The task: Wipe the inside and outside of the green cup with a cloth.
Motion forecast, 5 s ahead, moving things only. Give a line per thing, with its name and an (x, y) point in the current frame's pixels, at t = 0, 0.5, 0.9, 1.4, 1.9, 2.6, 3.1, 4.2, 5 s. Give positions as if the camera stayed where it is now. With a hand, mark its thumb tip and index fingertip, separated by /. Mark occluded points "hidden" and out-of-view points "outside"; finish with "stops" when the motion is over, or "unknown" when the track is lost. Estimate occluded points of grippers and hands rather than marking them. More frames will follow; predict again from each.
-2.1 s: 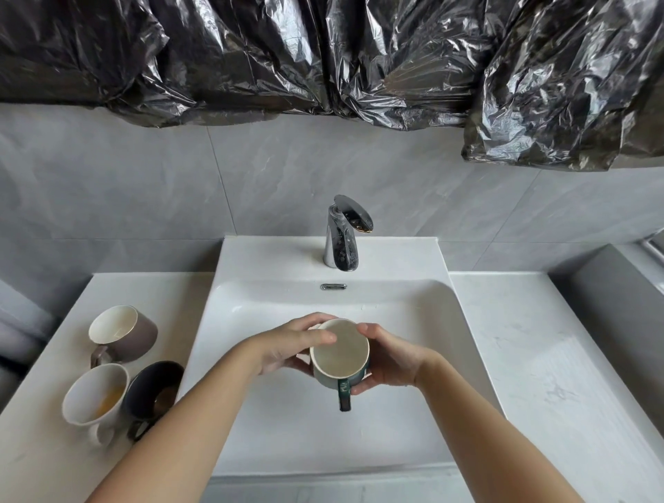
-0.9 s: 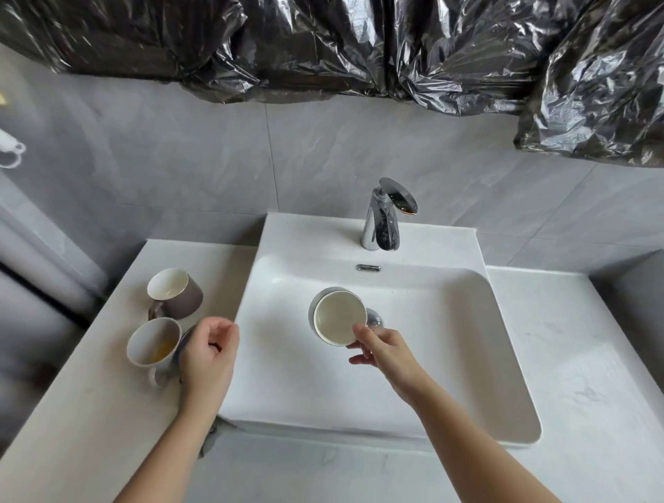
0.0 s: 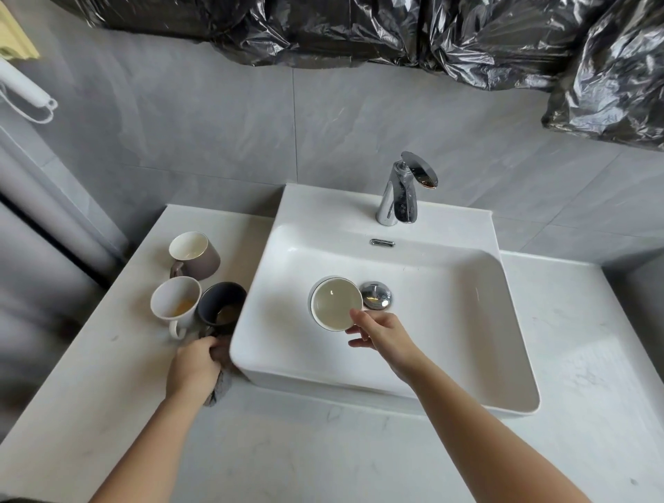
green cup: (335, 303) (353, 294) (393, 291) (390, 289) (390, 292) (411, 284) (411, 281) (413, 279) (410, 272)
gray cloth: (219, 382) (310, 281) (385, 282) (407, 272) (403, 274) hidden hidden hidden hidden
left hand: (213, 354)/(225, 350) (285, 286)/(299, 265) (377, 318)/(386, 284) (379, 306)/(394, 295) (374, 309)/(379, 299) (404, 317)/(417, 291) (403, 294)/(414, 274) (416, 294)/(425, 283) (410, 285)/(416, 276)
right hand: (351, 310)/(349, 333) (365, 301)/(369, 323) (393, 294)/(404, 315) (397, 291)/(403, 313) (395, 293)/(408, 316) (429, 267)/(414, 261) (439, 262)/(400, 276) (425, 270)/(422, 252) (423, 259)/(414, 246)

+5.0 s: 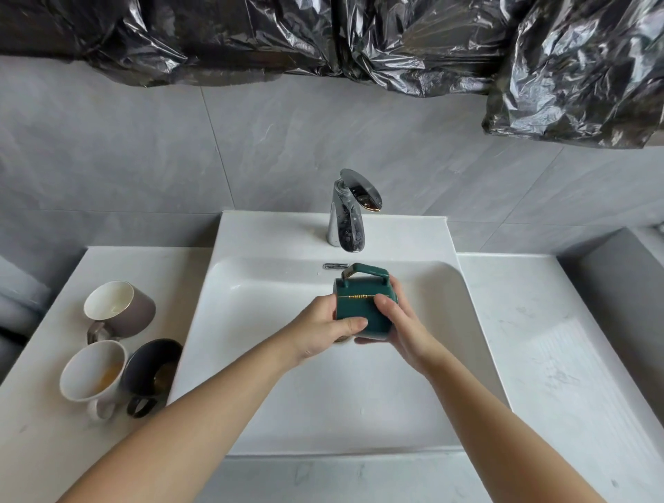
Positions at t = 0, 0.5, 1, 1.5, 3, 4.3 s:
left hand: (365, 322)/(371, 308) (340, 347)/(370, 321) (347, 320)/(357, 313) (356, 342)/(371, 309) (356, 341)/(368, 319) (349, 325)/(357, 314)
right hand: (375, 292)/(366, 273) (369, 292)/(358, 290) (380, 279)/(349, 290) (367, 305)/(364, 278) (371, 293)/(351, 293) (373, 281)/(344, 293)

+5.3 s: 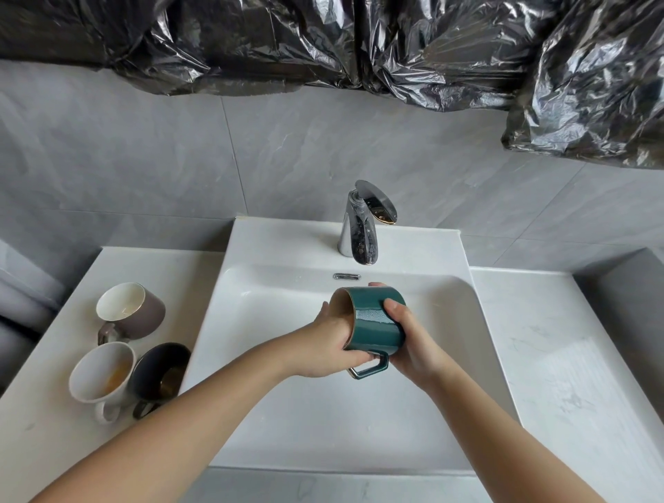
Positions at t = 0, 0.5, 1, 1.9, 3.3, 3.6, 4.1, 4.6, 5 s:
green cup: (370, 322) (365, 308) (366, 319) (365, 330) (375, 340) (367, 330) (367, 333) (366, 353) (366, 366)
left hand: (379, 354)/(401, 309) (367, 336)/(382, 298) (370, 333)/(378, 308) (366, 346)/(377, 318) (364, 331)/(376, 331) (359, 326)/(366, 320) (358, 329)/(370, 322) (357, 357)/(371, 334) (362, 354)/(375, 342)
right hand: (379, 304)/(362, 291) (385, 292)/(352, 293) (377, 310)/(367, 283) (372, 302)/(350, 307) (382, 337)/(369, 314) (370, 349)/(380, 291) (377, 332)/(372, 304) (407, 315)/(350, 325) (386, 343)/(345, 337)

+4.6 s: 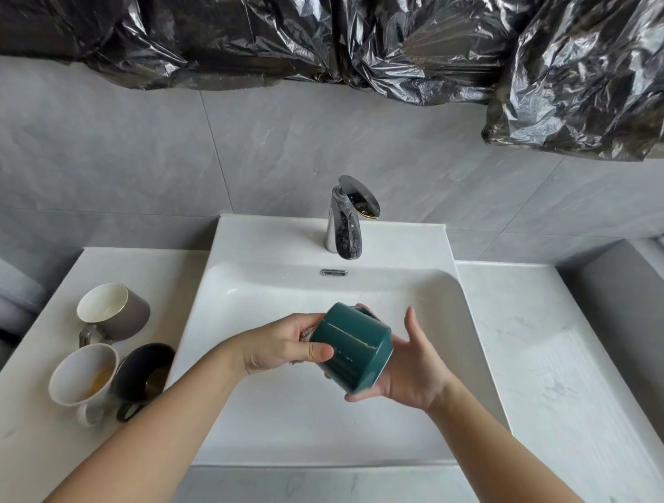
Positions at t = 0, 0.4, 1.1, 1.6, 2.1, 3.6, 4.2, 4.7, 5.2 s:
green cup: (351, 346) (351, 360) (343, 352) (347, 329) (353, 342) (377, 311) (357, 338) (354, 333) (345, 347)
gray cloth: hidden hidden (307, 322) (307, 314) (336, 303) (333, 317) (312, 343) (311, 341) (302, 327)
left hand: (341, 351)/(356, 328) (346, 348)/(360, 336) (312, 308)/(328, 313) (315, 315)/(302, 305) (339, 315)/(343, 276) (332, 320)/(337, 298) (342, 299)/(353, 331) (337, 305)/(349, 313) (328, 323)/(326, 320)
right hand: (390, 308)/(336, 320) (369, 336)/(330, 332) (353, 344)/(338, 313) (343, 329)/(356, 301) (335, 376)/(354, 306) (358, 353)/(380, 302) (363, 358)/(379, 306) (363, 350)/(373, 301) (356, 337)/(338, 323)

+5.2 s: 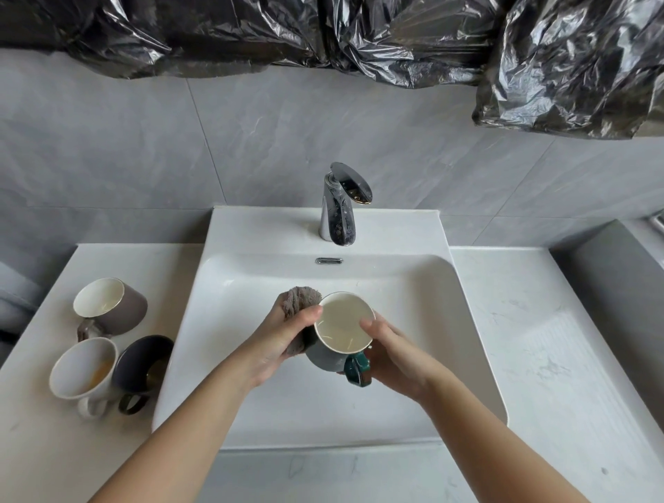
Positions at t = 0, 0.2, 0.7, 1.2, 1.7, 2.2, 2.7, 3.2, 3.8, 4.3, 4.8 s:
green cup: (341, 332) (344, 327) (342, 324) (344, 320) (339, 333) (343, 322) (339, 312) (342, 324) (341, 326) (339, 320) (342, 328)
gray cloth: (299, 313) (308, 311) (304, 297) (318, 292) (315, 297) (302, 312) (308, 298) (327, 282) (304, 307) (316, 280) (324, 284)
left hand: (323, 308)/(323, 306) (293, 295)/(311, 283) (294, 297)/(305, 287) (305, 284)/(322, 279) (319, 287)/(328, 286) (326, 309)/(326, 300) (303, 284)/(312, 283) (331, 280)/(335, 282) (328, 304)/(321, 295) (305, 280)/(318, 280) (332, 276)/(336, 285)
right hand: (352, 321)/(334, 309) (361, 316)/(341, 315) (353, 320)/(338, 304) (355, 320)/(346, 294) (352, 332)/(345, 291) (361, 311)/(358, 280) (353, 320)/(356, 291) (358, 328)/(355, 298) (354, 322)/(361, 287) (352, 322)/(353, 286) (357, 324)/(354, 289)

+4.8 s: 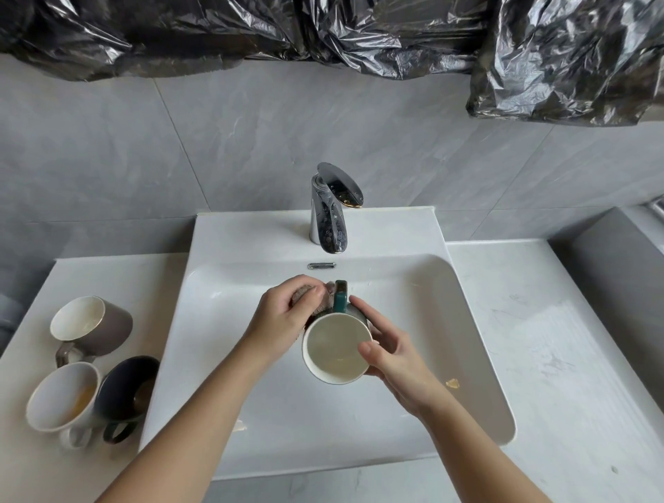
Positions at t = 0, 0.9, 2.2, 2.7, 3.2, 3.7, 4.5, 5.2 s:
green cup: (337, 343) (346, 339) (345, 324) (341, 332) (348, 348) (345, 345) (332, 326) (340, 323)
gray cloth: (315, 297) (299, 318) (291, 309) (304, 299) (297, 309) (299, 302) (278, 301) (292, 320)
left hand: (324, 289)/(329, 296) (326, 334)/(325, 305) (306, 300)/(296, 294) (308, 298)/(318, 285) (300, 298)/(317, 296) (305, 302)/(320, 297) (305, 291)/(301, 300) (290, 282)/(315, 296)
right hand: (352, 341)/(348, 299) (360, 328)/(348, 293) (356, 332)/(355, 283) (357, 345)/(350, 290) (365, 358)/(349, 307) (362, 354)/(347, 302) (365, 313)/(342, 307) (343, 332)/(341, 299)

